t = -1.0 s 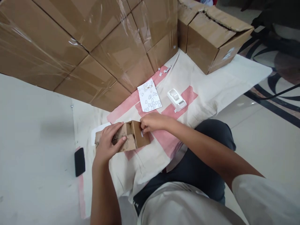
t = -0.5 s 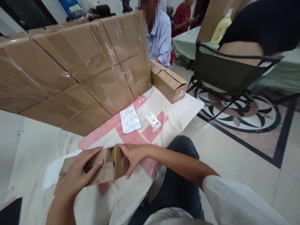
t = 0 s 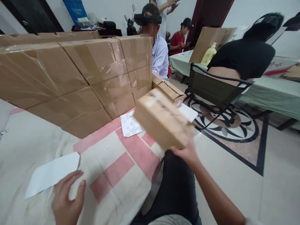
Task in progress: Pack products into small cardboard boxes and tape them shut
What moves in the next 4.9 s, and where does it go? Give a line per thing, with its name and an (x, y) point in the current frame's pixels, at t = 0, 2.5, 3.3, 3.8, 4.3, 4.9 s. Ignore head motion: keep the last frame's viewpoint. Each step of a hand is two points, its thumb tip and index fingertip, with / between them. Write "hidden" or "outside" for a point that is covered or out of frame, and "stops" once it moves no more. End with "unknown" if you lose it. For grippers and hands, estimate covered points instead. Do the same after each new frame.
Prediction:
small cardboard box: (163, 120) (182, 103) stops
small cardboard box: hidden (18, 113) (66, 134) (91, 145) (108, 148) (108, 148)
green canister: hidden (5, 129) (35, 125) (24, 131) (25, 140) outside
left hand: (85, 183)/(83, 175) (27, 164)/(16, 160) (58, 128)/(28, 133) (53, 130)/(30, 132) (25, 144)/(7, 155) outside

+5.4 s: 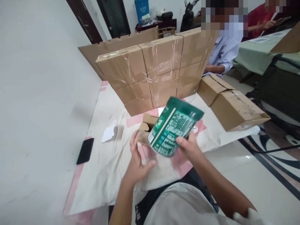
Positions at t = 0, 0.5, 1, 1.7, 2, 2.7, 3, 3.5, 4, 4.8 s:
small cardboard box: (148, 130) (156, 141) (154, 136) (159, 141) (160, 152) (162, 180) (156, 164) (155, 147) (154, 142) (154, 142)
green canister: (174, 127) (152, 126) (155, 141) (160, 145) (162, 155) (160, 174) (156, 163) hidden hidden hidden
left hand: (156, 159)/(140, 137) (145, 152)/(150, 153) (137, 149)/(144, 145) (147, 152)/(144, 151) (146, 161)/(145, 161) (133, 181)/(143, 171) (142, 188)/(143, 163) (143, 157)/(146, 152) (195, 141)/(198, 128) (196, 132)/(186, 116)
right hand: (173, 135)/(171, 118) (157, 140)/(147, 118) (161, 137)/(166, 136) (177, 145)/(181, 142) (181, 152)/(184, 153) (193, 179)/(178, 154) (173, 171)/(174, 143) (170, 146)/(170, 134) (202, 124)/(196, 127) (201, 137)/(206, 142)

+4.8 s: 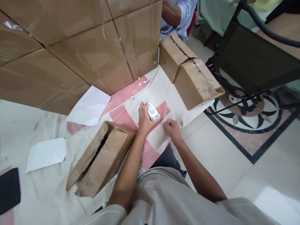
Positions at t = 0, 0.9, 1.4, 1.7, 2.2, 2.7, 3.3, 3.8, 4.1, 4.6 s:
small cardboard box: (101, 159) (109, 156) (107, 168) (110, 164) (98, 162) (75, 171) (57, 190) stops
printed sticker sheet: (89, 107) (89, 107) (89, 107) (89, 107) (89, 107) (82, 115) (98, 133) (102, 135) (96, 133) (93, 131)
left hand: (159, 119)/(146, 103) (123, 174)/(111, 151) (107, 160)/(104, 143) (106, 157)/(105, 139) (118, 179)/(124, 161) (45, 202)/(48, 196) (112, 155)/(104, 143) (113, 152)/(108, 143) (116, 147)/(108, 139) (108, 145)/(105, 140)
right hand: (164, 125)/(169, 130) (98, 145)/(111, 144) (109, 141)/(107, 142) (118, 139)/(125, 136) (142, 88)/(141, 89) (93, 105)/(95, 103) (119, 136)/(123, 133) (112, 148)/(121, 128) (114, 147)/(117, 138) (116, 147)/(113, 138)

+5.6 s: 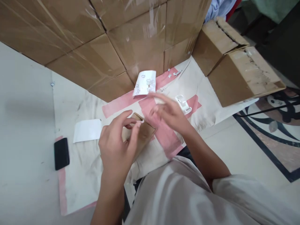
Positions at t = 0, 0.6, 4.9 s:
small cardboard box: (141, 134) (138, 138) (216, 55)
left hand: (137, 124)/(132, 114) (129, 131)/(122, 125) (124, 132)/(124, 119)
right hand: (153, 105)/(147, 94) (151, 117)/(149, 118) (157, 127)/(153, 131)

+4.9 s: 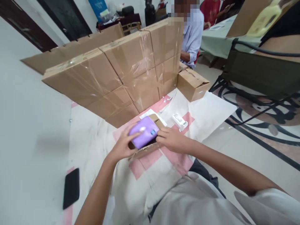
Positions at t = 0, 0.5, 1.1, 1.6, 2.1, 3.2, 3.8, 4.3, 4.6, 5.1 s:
small cardboard box: (150, 139) (148, 138) (148, 138) (156, 135) (150, 137) (151, 135) (152, 137) (150, 140) stops
purple packet: (143, 132) (158, 132) (158, 132) (158, 132) (158, 132) (151, 129) (150, 134) (149, 138) (149, 135) hidden
left hand: (137, 147)/(136, 136) (61, 122)/(80, 116) (141, 159)/(140, 154) (153, 149)/(151, 141) (189, 131)/(189, 118) (141, 142)/(142, 132) (147, 138)/(141, 131) (141, 127)/(143, 129) (144, 126)/(146, 132) (139, 132)/(148, 132)
right hand: (163, 139)/(160, 143) (128, 199)/(120, 181) (172, 154)/(172, 154) (182, 121)/(178, 120) (182, 120)/(183, 123) (171, 122)/(176, 127) (146, 128)/(153, 129) (150, 128)/(155, 130) (155, 128)/(160, 131) (174, 130)/(182, 130)

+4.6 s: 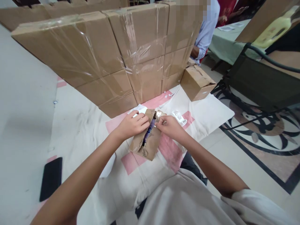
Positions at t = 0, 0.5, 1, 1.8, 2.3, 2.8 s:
small cardboard box: (148, 135) (148, 135) (146, 138) (141, 142) (147, 150) (216, 103)
left hand: (145, 120)/(146, 127) (138, 126)/(147, 126) (122, 166)/(121, 157) (132, 155)/(144, 144) (136, 157)/(149, 148) (140, 149)/(145, 140)
right hand: (156, 124)/(161, 128) (174, 128)/(182, 129) (168, 95)/(167, 94) (163, 135)/(163, 133) (173, 174)/(169, 134) (213, 112)/(239, 105)

